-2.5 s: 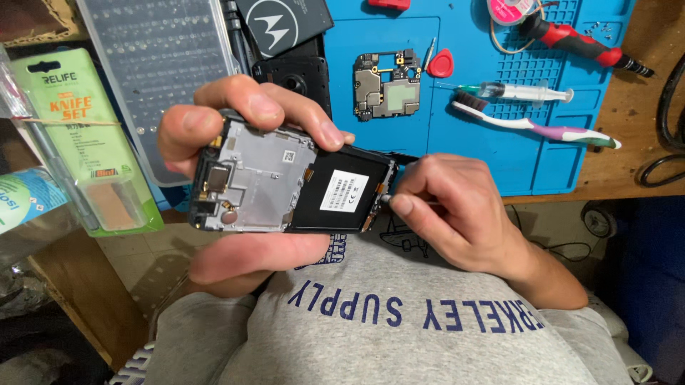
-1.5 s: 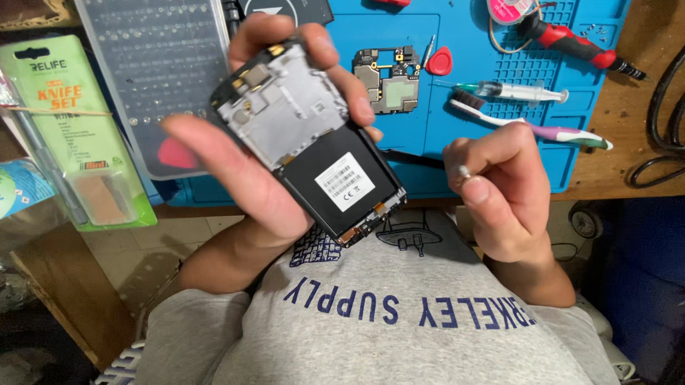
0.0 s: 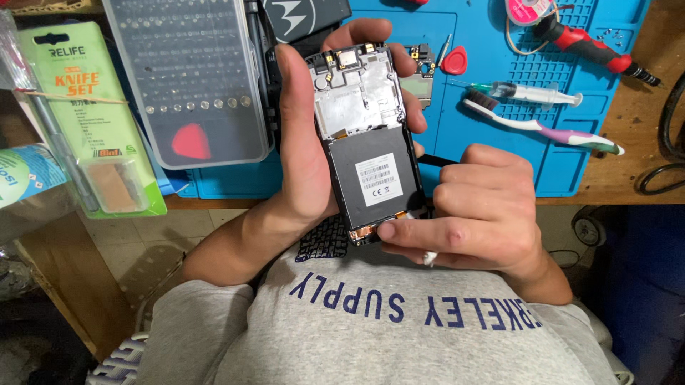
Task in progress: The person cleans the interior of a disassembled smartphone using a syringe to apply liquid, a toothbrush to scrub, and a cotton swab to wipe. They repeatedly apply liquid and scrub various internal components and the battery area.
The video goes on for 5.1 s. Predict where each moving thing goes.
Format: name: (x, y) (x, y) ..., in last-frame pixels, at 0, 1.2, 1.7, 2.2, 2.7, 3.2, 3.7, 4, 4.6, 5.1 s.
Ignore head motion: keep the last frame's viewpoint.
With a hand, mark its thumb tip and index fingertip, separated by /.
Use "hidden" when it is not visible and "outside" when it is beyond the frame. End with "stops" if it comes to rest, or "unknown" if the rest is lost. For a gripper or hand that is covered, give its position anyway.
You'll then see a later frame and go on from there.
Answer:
disassembled smartphone frame: (366, 141) (405, 125) (437, 104) (434, 100) (402, 80) (399, 80) (393, 82) stops
cotton swab: (430, 258) (467, 226) (477, 213) (476, 199) (493, 154) (485, 146) stops
syringe with green needle hub: (527, 94) (527, 94) (527, 94) (527, 94) (527, 94) (538, 96) (633, 181) (570, 183) (546, 174) (566, 166)
left hand: (286, 61)/(384, 38) (412, 144)/(437, 48) (449, 190)/(483, 126) (450, 191)/(478, 112) (418, 151)/(438, 90) (415, 152)/(445, 95) (410, 143)/(442, 92) (406, 145)/(441, 99) (407, 147)/(443, 103) (410, 150)/(448, 112)
right hand: (388, 239)/(381, 230) (450, 224)/(435, 198) (452, 202)/(452, 188) (443, 214)/(456, 168) (480, 162)/(498, 135) (513, 103)/(535, 76) outside/(683, 195) (602, 197)/(634, 186) (558, 186)/(605, 173) (593, 176)/(618, 172)

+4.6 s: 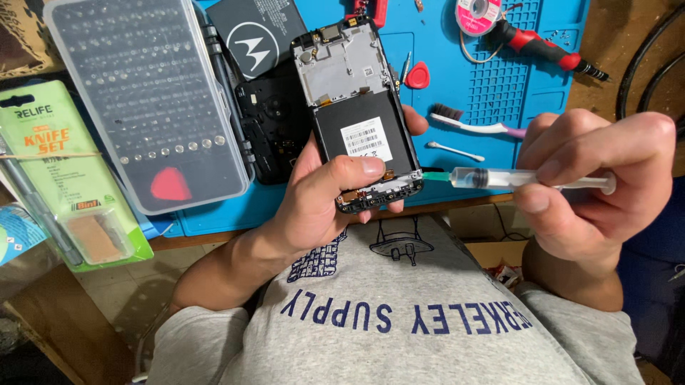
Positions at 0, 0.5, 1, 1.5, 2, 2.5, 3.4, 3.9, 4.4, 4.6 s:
disassembled smartphone frame: (355, 111) (359, 114) (392, 130) (374, 117) (378, 118) (388, 125) (389, 132) (395, 130) (389, 124) (387, 124)
syringe with green needle hub: (512, 180) (528, 170) (562, 156) (512, 70) (511, 78) stops
purple and white toothbrush: (512, 132) (512, 132) (512, 132) (512, 132) (510, 190) (504, 193) (510, 187) (515, 187) (509, 185) (503, 188)
left hand: (380, 169)/(410, 122) (383, 172)/(415, 130) (410, 200)/(439, 146) (399, 175)/(419, 123) (406, 190)/(433, 144) (421, 204)/(451, 161) (427, 195)/(454, 172) (431, 198)/(458, 174) (423, 189)/(449, 163) (423, 192)/(448, 162)
right hand: (524, 189)/(564, 172) (554, 177)/(576, 169) (606, 175)/(616, 152) (488, 132)/(512, 124) (501, 184)/(491, 180) (491, 196)/(482, 191) (494, 188)/(480, 182) (507, 190)/(487, 190) (488, 189)/(484, 182) (483, 191)/(474, 184)

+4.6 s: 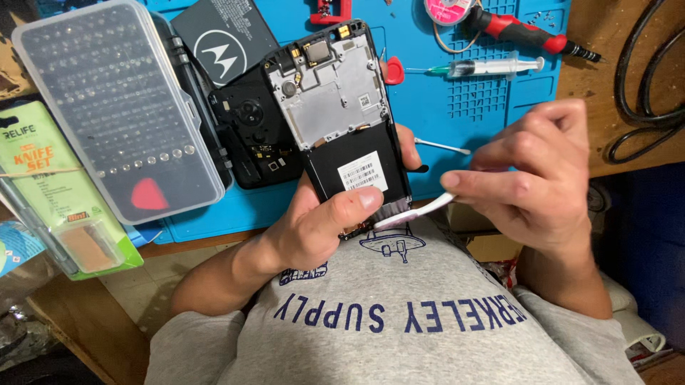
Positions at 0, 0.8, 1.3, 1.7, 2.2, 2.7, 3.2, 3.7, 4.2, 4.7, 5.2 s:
cotton swab: (440, 147) (440, 147) (440, 147) (440, 147) (440, 147) (437, 144) (446, 170) (402, 183) (398, 185) (409, 181) (400, 187)
purple and white toothbrush: (471, 185) (478, 180) (492, 173) (517, 114) (493, 142) stops
left hand: (377, 195)/(411, 161) (372, 196)/(407, 159) (384, 202)/(418, 160) (394, 213)/(412, 151) (371, 185)/(400, 137) (358, 179)/(379, 104) (357, 177)/(380, 112) (363, 186)/(396, 142) (365, 182)/(396, 149) (363, 184)/(395, 142) (363, 172)/(398, 149)
right hand: (457, 188)/(447, 181) (464, 186)/(453, 176) (478, 172)/(471, 161) (497, 112)/(504, 108) (429, 142)/(464, 138) (428, 144)/(451, 137) (439, 175)/(449, 170) (397, 185)/(412, 173) (394, 186)/(407, 182) (404, 180)/(427, 177) (399, 193)/(411, 185)

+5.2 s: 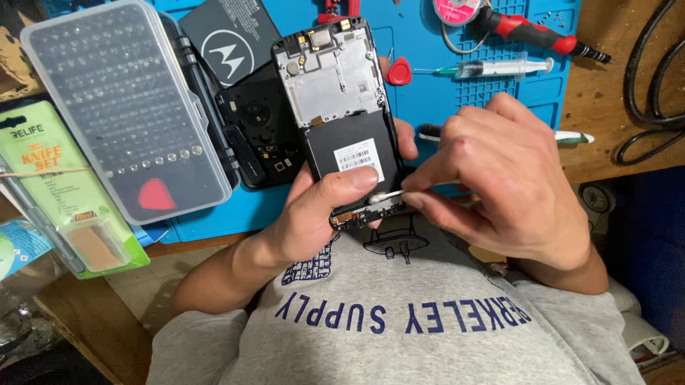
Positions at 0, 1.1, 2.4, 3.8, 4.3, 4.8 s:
disassembled smartphone frame: (341, 123) (343, 122) (338, 121) (340, 124) (339, 124) (358, 130)
cotton swab: (409, 189) (412, 188) (410, 204) (400, 210) (396, 203) (492, 158)
left hand: (372, 174)/(406, 151) (372, 175)/(406, 151) (364, 169)/(404, 150) (376, 178)/(406, 155) (370, 178)/(403, 154) (343, 166)/(390, 139)
right hand: (407, 196)/(420, 187) (413, 195)/(425, 187) (414, 213)/(415, 195) (403, 218)/(411, 206) (399, 211)/(405, 200) (505, 167)/(514, 147)

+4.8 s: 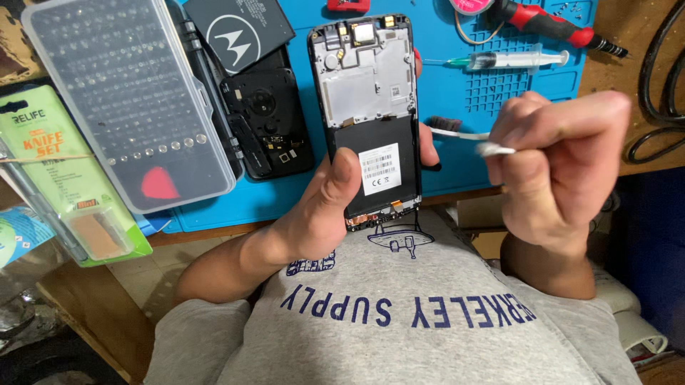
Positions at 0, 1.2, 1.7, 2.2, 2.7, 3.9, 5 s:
disassembled smartphone frame: (366, 122) (375, 113) (387, 139) (389, 139) (391, 144) (399, 161) (392, 143)
cotton swab: (508, 152) (479, 109) (471, 115) stops
syringe with green needle hub: (510, 60) (510, 60) (515, 57) (587, 104) (561, 186) (550, 192) (546, 99)
left hand: (351, 158)/(398, 132) (365, 153)/(422, 128) (398, 170)/(420, 179) (410, 175)/(429, 161) (411, 179)/(427, 143) (415, 202)/(438, 164) (418, 184)/(435, 164)
right hand: (519, 162)/(528, 142) (492, 114)/(482, 102) (505, 69)/(521, 48) (571, 107)/(594, 85) (555, 206)/(582, 190) (552, 208)/(584, 202) (531, 103)/(560, 105)

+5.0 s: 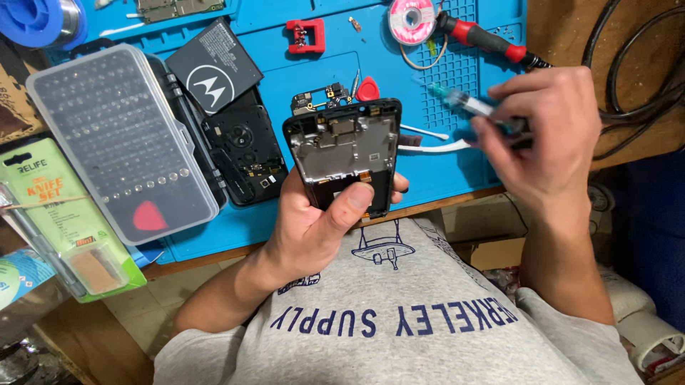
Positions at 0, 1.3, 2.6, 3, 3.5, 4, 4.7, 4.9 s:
disassembled smartphone frame: (346, 160) (357, 152) (354, 154) (352, 154) (332, 147) (331, 160) (353, 168) (353, 166)
cotton swab: (421, 132) (421, 132) (421, 132) (421, 132) (421, 132) (417, 133) (394, 178) (393, 178)
syringe with green needle hub: (487, 111) (483, 88) stops
purple and white toothbrush: (470, 143) (456, 174) (448, 180) (445, 180) (507, 117) (455, 102) stops
left hand: (368, 194)/(389, 176) (373, 189)/(359, 132) (390, 210)/(386, 157) (391, 207)/(394, 166) (367, 204)/(371, 147) (343, 187)/(375, 170) (369, 200)/(386, 185) (371, 199)/(387, 173)
right hand: (476, 116)/(500, 115) (447, 183)/(444, 165) (435, 187)/(449, 173) (432, 188)/(447, 175) (497, 129)/(515, 113) (419, 132)/(452, 141) (416, 195)/(427, 172) (412, 192)/(425, 169)

